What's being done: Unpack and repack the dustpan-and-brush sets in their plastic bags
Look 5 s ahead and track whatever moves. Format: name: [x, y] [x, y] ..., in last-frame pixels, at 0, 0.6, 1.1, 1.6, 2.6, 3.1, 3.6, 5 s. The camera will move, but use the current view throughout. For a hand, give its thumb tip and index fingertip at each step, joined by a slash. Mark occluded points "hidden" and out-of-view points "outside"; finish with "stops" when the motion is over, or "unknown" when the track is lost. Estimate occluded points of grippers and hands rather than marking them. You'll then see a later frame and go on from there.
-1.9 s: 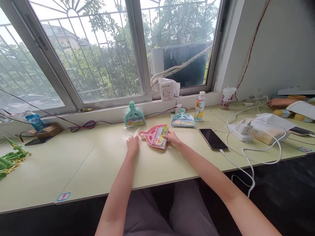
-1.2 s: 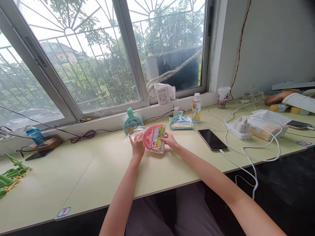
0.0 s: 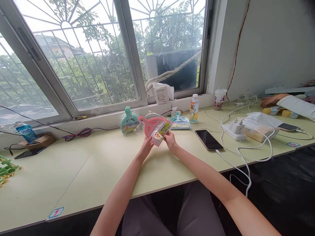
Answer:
clear plastic bag: [152, 124] [153, 124] [150, 126] [150, 127] [153, 124] [157, 123] [156, 126] [154, 131]
left hand: [153, 135]/[153, 131] [156, 138]/[141, 129] [154, 138]/[149, 128] [156, 142]/[160, 135] [146, 133]/[130, 129] [157, 136]/[157, 131] [156, 136]/[154, 130] [154, 139]/[153, 133]

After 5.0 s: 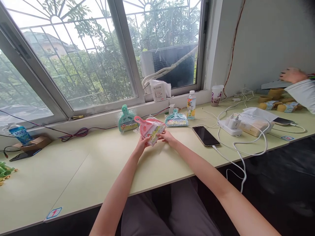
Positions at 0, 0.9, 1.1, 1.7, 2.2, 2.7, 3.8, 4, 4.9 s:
pink dustpan-and-brush set: [151, 128] [146, 128] [142, 128] [150, 132] [152, 133] [152, 128] [177, 120] [175, 118] [174, 118]
clear plastic bag: [151, 128] [147, 129] [144, 128] [150, 132] [152, 133] [152, 128] [177, 120] [175, 118] [174, 118]
left hand: [152, 137]/[150, 130] [144, 135]/[145, 130] [140, 134]/[140, 130] [146, 138]/[150, 137] [148, 136]/[146, 132] [148, 137]/[141, 128] [148, 138]/[150, 138] [148, 139]/[150, 139] [149, 140]/[152, 140]
right hand: [155, 134]/[157, 132] [159, 129]/[159, 131] [164, 128]/[161, 121] [160, 128]/[161, 129] [162, 132]/[162, 129] [164, 129]/[165, 128] [184, 126]/[186, 123] [183, 122]/[186, 119] [172, 125]/[173, 126]

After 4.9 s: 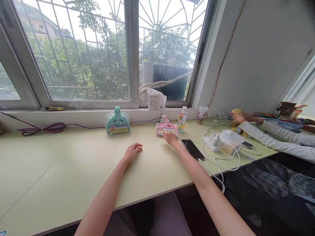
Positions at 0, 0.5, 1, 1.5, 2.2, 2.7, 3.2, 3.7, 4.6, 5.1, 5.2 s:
mint green dustpan: [118, 124] [118, 124] [118, 124] [118, 124] [118, 124] [118, 124] [118, 124] [119, 124] [118, 148] [134, 151] [136, 153]
mint green hand brush: [118, 123] [118, 123] [118, 123] [118, 123] [118, 123] [118, 123] [118, 123] [119, 123] [117, 147] [133, 150] [136, 152]
clear plastic bag: [118, 124] [118, 124] [118, 124] [118, 124] [118, 124] [118, 124] [118, 124] [119, 124] [119, 150] [133, 153] [136, 154]
colorful paper label: [118, 130] [118, 130] [118, 130] [118, 130] [118, 130] [118, 130] [118, 130] [121, 131] [122, 153] [137, 157] [139, 159]
left hand: [140, 147]/[142, 147] [141, 147]/[142, 147] [140, 148]/[143, 148] [141, 150]/[144, 149] [140, 150]/[144, 149] [136, 146]/[137, 142] unknown
right hand: [164, 135]/[164, 136] [162, 142]/[161, 143] [166, 143]/[165, 144] [167, 142]/[165, 136] [167, 139]/[165, 133] [166, 136]/[166, 130] [166, 137]/[165, 128] [164, 137]/[161, 129] [158, 142]/[155, 144] [145, 147]/[143, 147] [145, 150]/[143, 148]

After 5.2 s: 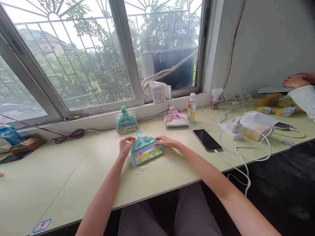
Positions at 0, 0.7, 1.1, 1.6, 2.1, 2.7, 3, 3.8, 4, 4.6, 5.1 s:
mint green dustpan: [146, 149] [150, 139] [142, 134] [140, 132] [140, 132] [147, 134] [151, 132] [155, 130] [155, 131] [155, 132] [153, 131]
mint green hand brush: [145, 147] [150, 138] [142, 134] [140, 132] [141, 132] [148, 134] [151, 133] [155, 131] [155, 131] [155, 133] [153, 131]
clear plastic bag: [146, 150] [150, 140] [141, 133] [138, 131] [139, 130] [141, 131] [119, 129] [90, 150] [84, 156] [97, 154] [102, 154]
colorful paper label: [148, 155] [154, 147] [148, 141] [152, 158] stops
left hand: [136, 140]/[135, 140] [142, 145]/[144, 142] [136, 142]/[134, 136] [135, 141]/[131, 136] [137, 140]/[133, 135] [134, 136]/[137, 138] [111, 140]/[115, 137] [104, 145]/[103, 148] [107, 146]/[107, 147] [115, 145]/[113, 146] [126, 137]/[126, 135]
right hand: [154, 145]/[152, 143] [157, 135]/[157, 131] [156, 137]/[154, 135] [156, 140]/[152, 137] [154, 133]/[153, 136] [158, 133]/[157, 130] [162, 131]/[161, 126] [164, 130]/[165, 126] [164, 131]/[165, 126] [164, 132]/[164, 127] [162, 131]/[162, 127]

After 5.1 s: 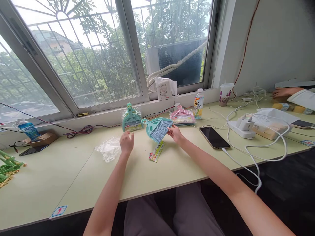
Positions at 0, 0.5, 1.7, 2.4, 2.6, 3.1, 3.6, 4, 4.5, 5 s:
mint green dustpan: [158, 128] [150, 130] [149, 142] [142, 136] [146, 129] [161, 131] [160, 132] [162, 133] [160, 136] hidden
mint green hand brush: [158, 128] [150, 131] [178, 138] [174, 133] [168, 129] [161, 129] [160, 130] [161, 131] [160, 134] hidden
left hand: [132, 134]/[132, 132] [142, 131]/[142, 127] [136, 136]/[138, 138] [132, 136]/[131, 133] [138, 133]/[137, 127] [156, 134]/[155, 126] [152, 134]/[153, 128] stops
right hand: [167, 129]/[168, 125] [169, 128]/[169, 121] [174, 133]/[175, 133] [173, 126]/[174, 126] [168, 122]/[170, 123] [163, 126]/[165, 126] [163, 127]/[165, 121] [163, 126]/[163, 125] [162, 128]/[163, 129] [164, 127]/[166, 125]

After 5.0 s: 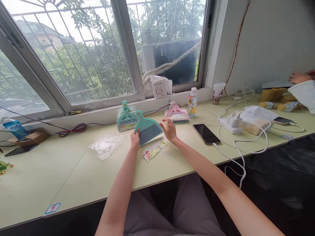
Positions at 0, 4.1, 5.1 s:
colorful paper label: [155, 151] [150, 136] [143, 134]

